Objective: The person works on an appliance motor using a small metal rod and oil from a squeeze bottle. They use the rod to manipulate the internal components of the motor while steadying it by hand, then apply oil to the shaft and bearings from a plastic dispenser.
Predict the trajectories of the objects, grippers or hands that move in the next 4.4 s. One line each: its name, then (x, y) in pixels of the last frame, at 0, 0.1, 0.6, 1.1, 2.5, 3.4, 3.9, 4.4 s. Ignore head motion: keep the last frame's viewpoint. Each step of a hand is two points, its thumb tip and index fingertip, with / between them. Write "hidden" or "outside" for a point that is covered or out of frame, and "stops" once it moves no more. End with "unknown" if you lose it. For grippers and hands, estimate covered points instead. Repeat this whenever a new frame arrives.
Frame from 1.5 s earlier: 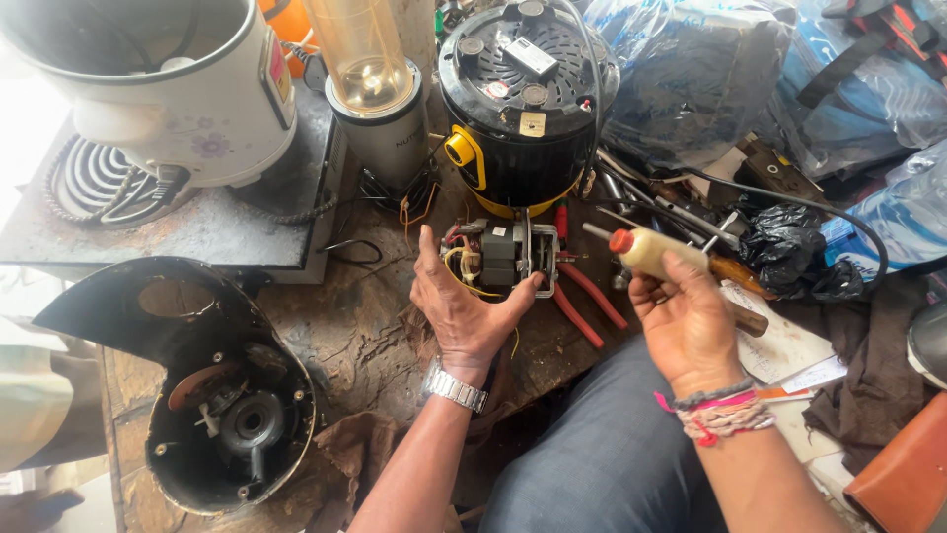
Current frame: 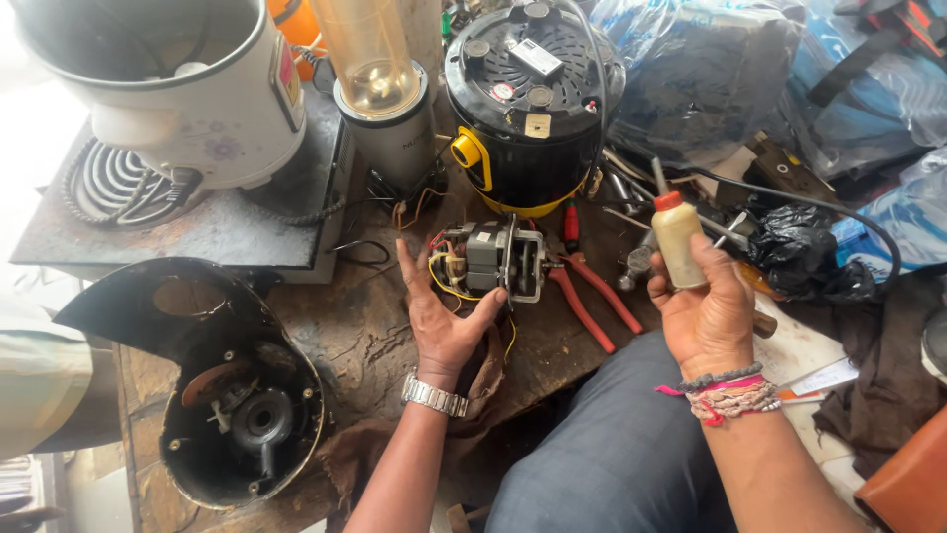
plastic oil squeeze bottle with red cap: (679, 241) (669, 244) (633, 211) (614, 232) stops
left hand: (503, 293)/(392, 240) (502, 294)/(395, 240) (488, 295)/(394, 258) (494, 303)/(400, 257) stops
right hand: (700, 244)/(696, 239) (690, 248)/(708, 247) (621, 237)/(682, 188) (609, 272)/(654, 224) (541, 282)/(601, 212) (559, 283)/(565, 271) (553, 257)/(556, 291) (549, 278)/(554, 271)

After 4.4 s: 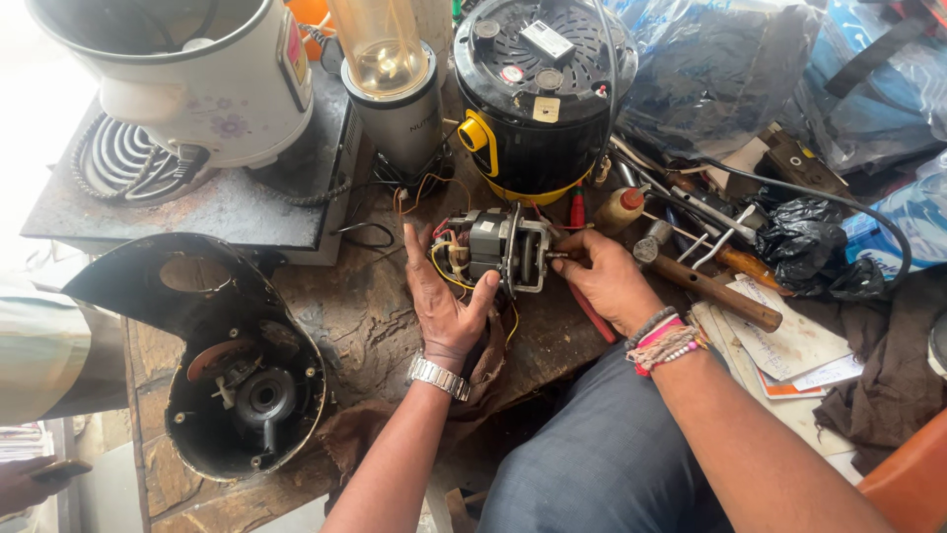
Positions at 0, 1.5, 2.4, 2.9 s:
left hand: (497, 275)/(403, 227) (511, 279)/(407, 226) (505, 279)/(404, 231) (479, 417)/(467, 361)
right hand: (554, 260)/(559, 253) (567, 241)/(559, 261) (580, 229)/(567, 285) (754, 260)/(655, 240)

